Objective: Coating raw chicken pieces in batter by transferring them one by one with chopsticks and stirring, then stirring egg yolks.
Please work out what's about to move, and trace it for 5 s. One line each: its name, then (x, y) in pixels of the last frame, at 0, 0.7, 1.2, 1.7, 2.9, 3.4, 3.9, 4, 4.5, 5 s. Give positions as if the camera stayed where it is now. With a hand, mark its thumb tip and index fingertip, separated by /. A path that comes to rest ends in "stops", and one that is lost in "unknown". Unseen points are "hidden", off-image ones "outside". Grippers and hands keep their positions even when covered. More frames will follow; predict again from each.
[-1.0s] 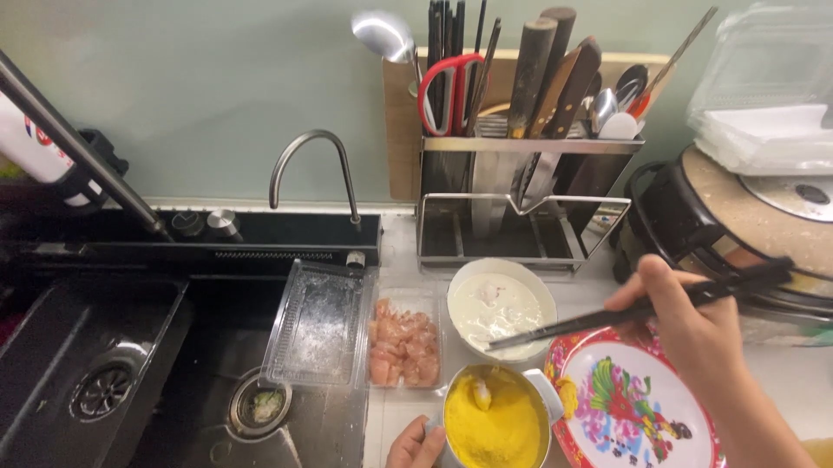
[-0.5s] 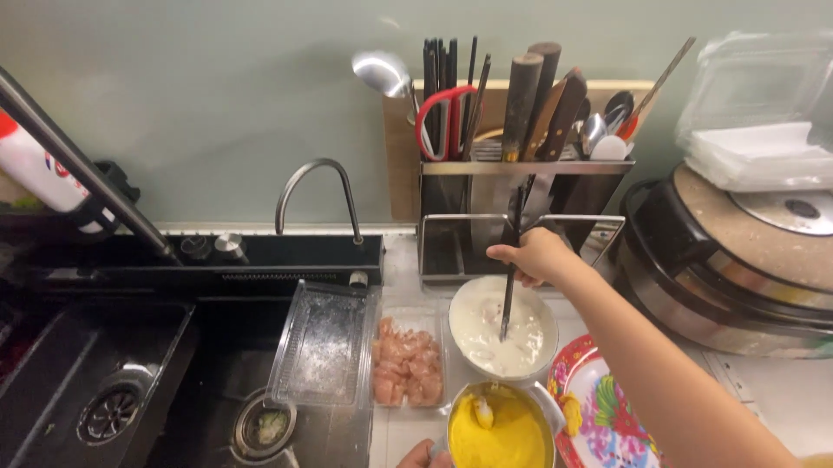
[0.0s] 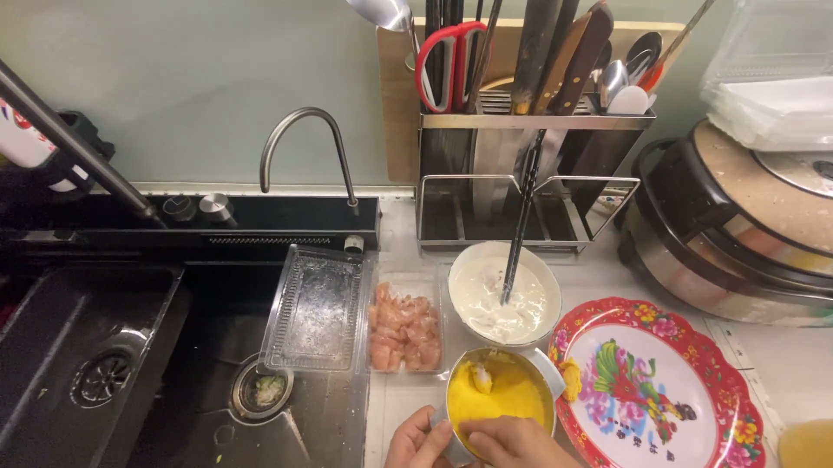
battered chicken piece: (480, 378) hidden hidden hidden hidden hidden hidden hidden (475, 397) (571, 349)
left hand: (453, 414)/(462, 423) (450, 418)/(464, 417) (449, 417)/(464, 414) (450, 415)/(464, 417) (449, 417)/(464, 416) (449, 414)/(462, 412) (451, 414)/(466, 411) (452, 415)/(465, 412) (450, 414)/(461, 405) (450, 407)/(459, 412)
right hand: (469, 435)/(455, 440) (470, 398)/(477, 370) (479, 413)/(467, 388) (484, 410)/(484, 372) (483, 412)/(468, 374) (483, 398)/(473, 362) (480, 402)/(467, 372) (482, 398)/(468, 380) (466, 404)/(458, 386) (594, 347)/(581, 333)

